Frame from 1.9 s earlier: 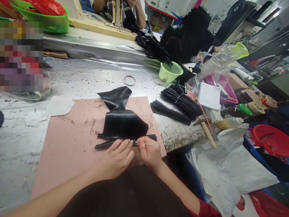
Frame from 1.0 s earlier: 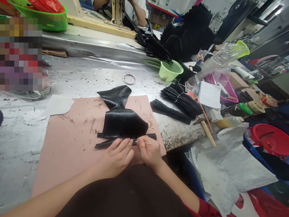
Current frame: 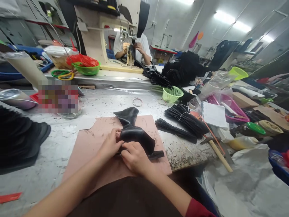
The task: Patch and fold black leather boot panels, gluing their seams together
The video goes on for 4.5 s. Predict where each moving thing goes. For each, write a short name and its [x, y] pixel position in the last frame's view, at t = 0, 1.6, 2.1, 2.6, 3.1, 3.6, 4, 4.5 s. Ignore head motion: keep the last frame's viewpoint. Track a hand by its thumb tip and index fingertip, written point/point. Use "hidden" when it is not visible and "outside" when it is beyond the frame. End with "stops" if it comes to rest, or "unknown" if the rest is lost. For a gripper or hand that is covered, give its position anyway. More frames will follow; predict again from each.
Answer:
black leather boot panel: [132, 128] [118, 157] [116, 166] [114, 182] [120, 187] [119, 184] [120, 181] [122, 181]
narrow black strip: [150, 156] [214, 134] [120, 111] [117, 144] [119, 134] [111, 125] [114, 146] [116, 147]
left hand: [123, 141]/[121, 132] [106, 145]/[103, 139] [122, 131]/[116, 125] [114, 145]/[114, 143] [101, 135]/[100, 133] [96, 129]/[94, 126] [110, 145]/[111, 141] [113, 148]/[116, 144]
right hand: [125, 154]/[123, 155] [198, 123]/[200, 121] [121, 123]/[120, 117] [122, 148]/[126, 148] [133, 151]/[130, 158] [132, 147]/[125, 154] [117, 151]/[119, 154] [120, 150]/[121, 153]

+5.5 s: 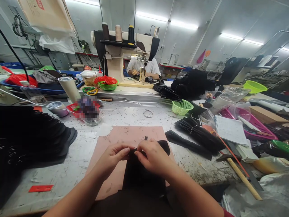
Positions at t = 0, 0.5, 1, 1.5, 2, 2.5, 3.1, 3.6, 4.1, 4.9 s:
black leather boot panel: [142, 175] [142, 174] [143, 175] [142, 177] [144, 177] [142, 182] [145, 177] stops
narrow black strip: [134, 149] [135, 150] [136, 152] [134, 155] [136, 155] [135, 158] [137, 157] [137, 157] [141, 154] [142, 154]
left hand: [132, 151]/[134, 148] [135, 153]/[135, 149] [132, 154]/[133, 150] [131, 157]/[132, 160] [132, 158]/[133, 161] [131, 162]/[131, 165] [132, 163]/[131, 162] [133, 161]/[136, 164] [137, 159]/[136, 161] [139, 157]/[141, 158]
right hand: [137, 152]/[138, 156] [137, 152]/[139, 155] [139, 154]/[141, 157] [137, 157]/[140, 159] [140, 155]/[142, 158] [140, 159]/[141, 162] [142, 157]/[148, 160] [140, 155]/[146, 159] [145, 155]/[149, 158] [145, 151]/[145, 158]

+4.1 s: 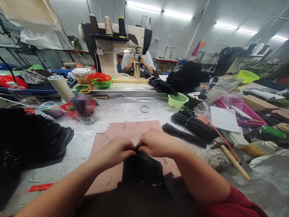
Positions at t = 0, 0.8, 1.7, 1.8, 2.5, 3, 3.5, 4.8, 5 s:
narrow black strip: [137, 148] [137, 147] [139, 141] [138, 143] [139, 138] stops
left hand: [133, 153]/[132, 155] [134, 151]/[137, 152] [134, 149]/[139, 147] [136, 149]/[137, 150] [137, 143]/[136, 143] [139, 143]/[139, 143] [141, 143]/[140, 144] [137, 144]/[138, 146] [136, 146]/[139, 146]
right hand: [141, 148]/[145, 150] [140, 144]/[140, 151] [141, 142]/[143, 146] [140, 143]/[142, 146] [143, 140]/[145, 142] [144, 140]/[144, 143] [143, 141]/[145, 143] [144, 144]/[146, 146] [145, 143]/[148, 146]

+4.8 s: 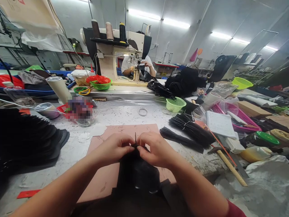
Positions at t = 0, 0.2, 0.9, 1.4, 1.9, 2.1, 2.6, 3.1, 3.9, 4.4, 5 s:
black leather boot panel: [138, 171] [139, 172] [138, 171] [139, 171] [134, 173] [135, 174] [137, 172] [138, 171] [137, 170] [135, 170] [130, 170]
left hand: [134, 149]/[135, 151] [133, 150]/[136, 151] [135, 150]/[136, 151] [137, 149]/[137, 151] [132, 149]/[133, 151] [131, 150]/[132, 152] [134, 151]/[130, 153] [134, 149]/[133, 152] [136, 147]/[138, 150] [134, 148]/[135, 150] [126, 145]/[132, 146]
right hand: [141, 149]/[143, 151] [141, 148]/[144, 151] [141, 148]/[144, 150] [141, 148]/[143, 150] [139, 148]/[139, 152] [139, 150]/[138, 153] [138, 149]/[140, 151] [138, 148]/[139, 151] [136, 146]/[138, 144] [136, 143]/[136, 143] [134, 144]/[133, 140]

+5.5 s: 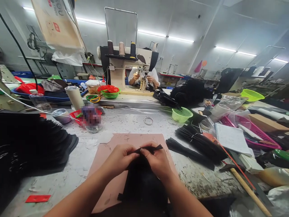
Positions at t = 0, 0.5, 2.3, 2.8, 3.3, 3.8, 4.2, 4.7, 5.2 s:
black leather boot panel: [143, 180] [144, 172] [133, 110] stops
narrow black strip: [149, 149] [152, 139] hidden hidden hidden hidden hidden hidden hidden
white fabric patch: [106, 138] [106, 138] [106, 138] [101, 144] [132, 156] [167, 169] [175, 164] [152, 165] [151, 166]
black leather boot panel: hidden hidden hidden hidden [120, 135] [147, 187] [147, 185] [145, 187] [144, 187]
left hand: [137, 154]/[137, 160] [133, 151]/[136, 154] outside unknown
right hand: [142, 149]/[141, 148] [154, 140]/[152, 139] [133, 165]/[130, 163] [103, 150]/[104, 140] [148, 145]/[147, 145] [174, 171]/[170, 162] [180, 164]/[180, 166] [159, 168]/[155, 165] [159, 169]/[154, 164]

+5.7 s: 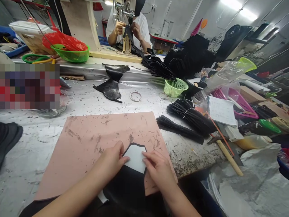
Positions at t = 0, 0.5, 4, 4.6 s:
white fabric patch: [135, 158] [135, 157] [123, 113] [123, 113]
black leather boot panel: [126, 187] [125, 186] [109, 144] [108, 151]
left hand: [125, 157]/[121, 156] [125, 157]/[121, 156] [96, 190]/[104, 176] [82, 195]/[84, 176]

